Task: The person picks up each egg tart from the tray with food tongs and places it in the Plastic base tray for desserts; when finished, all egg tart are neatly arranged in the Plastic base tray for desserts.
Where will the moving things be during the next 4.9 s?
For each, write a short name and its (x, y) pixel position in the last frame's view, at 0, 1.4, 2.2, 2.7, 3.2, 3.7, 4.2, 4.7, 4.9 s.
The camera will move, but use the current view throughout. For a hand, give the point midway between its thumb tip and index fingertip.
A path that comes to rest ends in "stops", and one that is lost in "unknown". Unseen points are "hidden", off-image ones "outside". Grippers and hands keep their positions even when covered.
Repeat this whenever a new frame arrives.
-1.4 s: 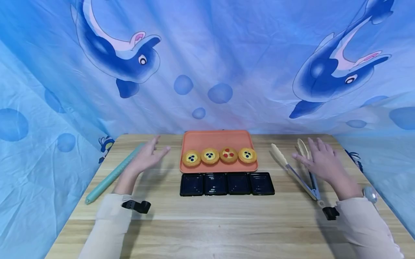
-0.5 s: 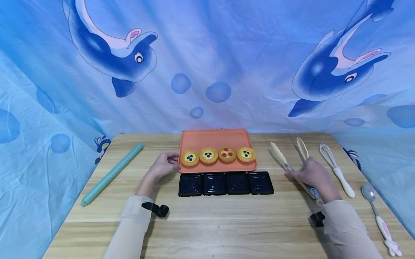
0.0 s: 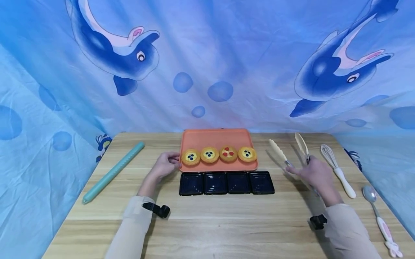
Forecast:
metal food tongs with cream tips: (298, 165) (270, 161) (273, 155) (286, 165) (290, 181) (288, 185) (290, 187) (293, 175) (288, 169)
egg tart with blueberries: (247, 154) (247, 154) (252, 148) (261, 157) (264, 174) (261, 179) stops
right hand: (295, 169) (270, 162) (274, 157) (286, 167) (292, 184) (290, 188) (292, 189) (294, 176) (290, 169)

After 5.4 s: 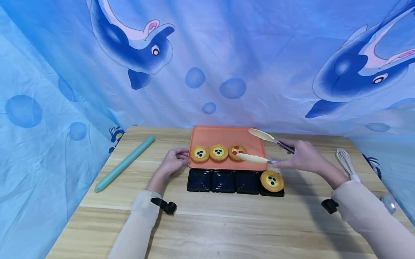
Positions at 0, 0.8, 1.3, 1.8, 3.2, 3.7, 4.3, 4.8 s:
metal food tongs with cream tips: (272, 152) (260, 157) (261, 155) (266, 154) (274, 181) (274, 181) (277, 177) (269, 161)
egg tart with red fruit: (237, 153) (237, 153) (238, 152) (242, 149) (246, 178) stops
right hand: (274, 153) (259, 158) (260, 157) (267, 155) (275, 182) (275, 183) (281, 177) (270, 162)

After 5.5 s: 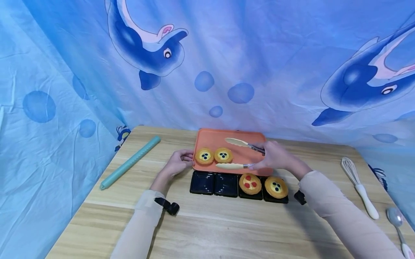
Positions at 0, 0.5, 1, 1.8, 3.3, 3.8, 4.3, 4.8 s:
metal food tongs with cream tips: (247, 156) (244, 157) (243, 158) (250, 155) (250, 179) (250, 172) (242, 157) (230, 154)
egg tart with blueberries: (223, 155) (223, 155) (223, 155) (229, 154) (227, 182) stops
right hand: (247, 157) (244, 158) (243, 158) (251, 157) (249, 180) (250, 172) (243, 158) (228, 156)

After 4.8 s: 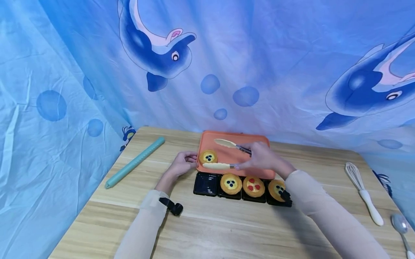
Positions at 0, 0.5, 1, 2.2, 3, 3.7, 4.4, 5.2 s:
metal food tongs with cream tips: (234, 156) (228, 160) (227, 159) (230, 172) (227, 179) (239, 175) (303, 169) (314, 177)
egg tart with blueberries: (208, 158) (208, 158) (208, 158) (208, 173) (206, 181) stops
right hand: (233, 158) (226, 161) (225, 160) (228, 173) (225, 181) (239, 175) (305, 172) (316, 187)

